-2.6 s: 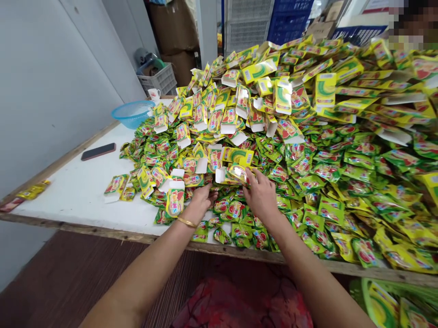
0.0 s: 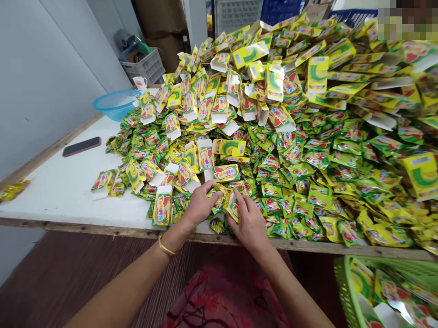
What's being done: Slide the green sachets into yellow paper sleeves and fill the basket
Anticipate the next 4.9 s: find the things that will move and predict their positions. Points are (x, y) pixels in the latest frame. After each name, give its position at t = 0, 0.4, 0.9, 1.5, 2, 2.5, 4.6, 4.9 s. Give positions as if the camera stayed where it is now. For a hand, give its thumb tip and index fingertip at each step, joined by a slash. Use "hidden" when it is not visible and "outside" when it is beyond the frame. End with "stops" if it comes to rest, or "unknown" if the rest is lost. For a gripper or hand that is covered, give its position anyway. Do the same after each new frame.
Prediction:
green sachet: (219, 196) (224, 197) (227, 195) (231, 197) (228, 196) (226, 199) hidden hidden
left hand: (222, 193)/(223, 191) (220, 201)/(224, 204) (225, 186)/(227, 188) (232, 198)/(231, 191) (227, 198)/(232, 188) (228, 198)/(232, 196) (198, 188)/(199, 189) (205, 194)/(207, 197)
right hand: (231, 212)/(237, 190) (227, 216)/(231, 193) (227, 214)/(235, 190) (230, 213)/(237, 191) (230, 214)/(237, 191) (229, 214)/(237, 192) (321, 249)/(338, 229) (291, 235)/(296, 218)

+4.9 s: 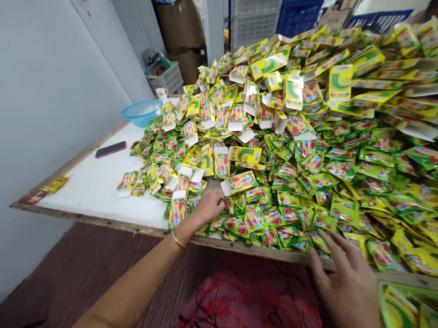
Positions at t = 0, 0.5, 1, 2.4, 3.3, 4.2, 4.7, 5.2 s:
yellow paper sleeve with watermelon print: (241, 182) (241, 182) (237, 181) (235, 209) (238, 207) (346, 250) hidden hidden
yellow paper sleeve with watermelon print: (222, 163) (222, 163) (222, 163) (222, 163) (222, 163) (222, 163) (221, 154) (224, 174)
left hand: (217, 198)/(220, 201) (209, 195)/(208, 198) (215, 203)/(211, 200) (232, 196)/(234, 195) (229, 198)/(234, 198) (226, 189)/(231, 191) (226, 184)/(227, 172) (220, 194)/(221, 195)
right hand: (310, 247)/(315, 229) (252, 203)/(247, 189) (242, 188)/(237, 172) (230, 213)/(234, 192) (233, 209)/(239, 190) (311, 243)/(341, 226) unknown

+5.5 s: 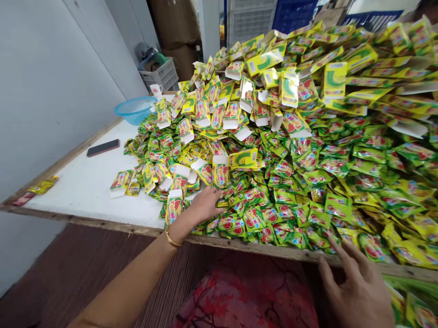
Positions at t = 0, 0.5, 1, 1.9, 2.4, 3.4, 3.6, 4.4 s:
yellow paper sleeve with watermelon print: (220, 173) (220, 173) (220, 173) (220, 171) (222, 177) (227, 214) (226, 216) (227, 213)
yellow-green sachet: hidden (222, 194) (213, 203) (197, 201) (198, 208) (214, 207) (217, 210) (218, 201)
left hand: (223, 207)/(224, 196) (217, 195)/(219, 196) (206, 197)/(203, 206) (200, 200)/(202, 186) (201, 201)/(200, 198) (216, 198)/(222, 196) (219, 202)/(226, 205) (215, 182)/(219, 179)
right hand: (321, 257)/(327, 237) (298, 246)/(300, 228) (259, 237)/(256, 219) (223, 184)/(232, 171) (223, 190)/(225, 163) (224, 218)/(224, 198) (224, 218)/(223, 198) (223, 217)/(227, 196)

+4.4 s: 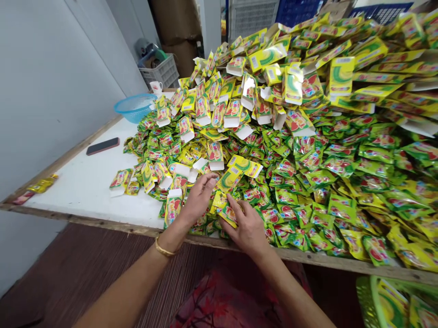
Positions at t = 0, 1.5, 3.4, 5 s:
left hand: (215, 182)/(220, 179) (224, 200)/(223, 209) unknown

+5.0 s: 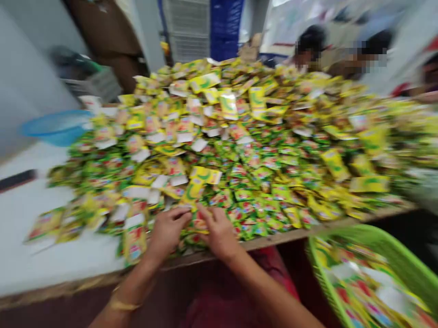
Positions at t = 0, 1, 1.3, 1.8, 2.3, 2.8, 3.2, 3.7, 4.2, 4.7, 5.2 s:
left hand: (195, 208)/(195, 206) (193, 215)/(193, 223) (189, 215)/(193, 221) (184, 214)/(189, 210) (173, 204)/(177, 208) (190, 214)/(183, 216) (189, 215)/(184, 210) (190, 215)/(186, 213) (193, 211)/(193, 212) stops
right hand: (192, 232)/(193, 206) (196, 227)/(198, 204) (197, 227)/(198, 205) (196, 226)/(199, 205) (198, 224)/(203, 202) (198, 227)/(199, 205) (199, 225)/(200, 206) (204, 221)/(203, 204) (205, 221)/(205, 203) (207, 222)/(203, 202) (206, 222)/(201, 204)

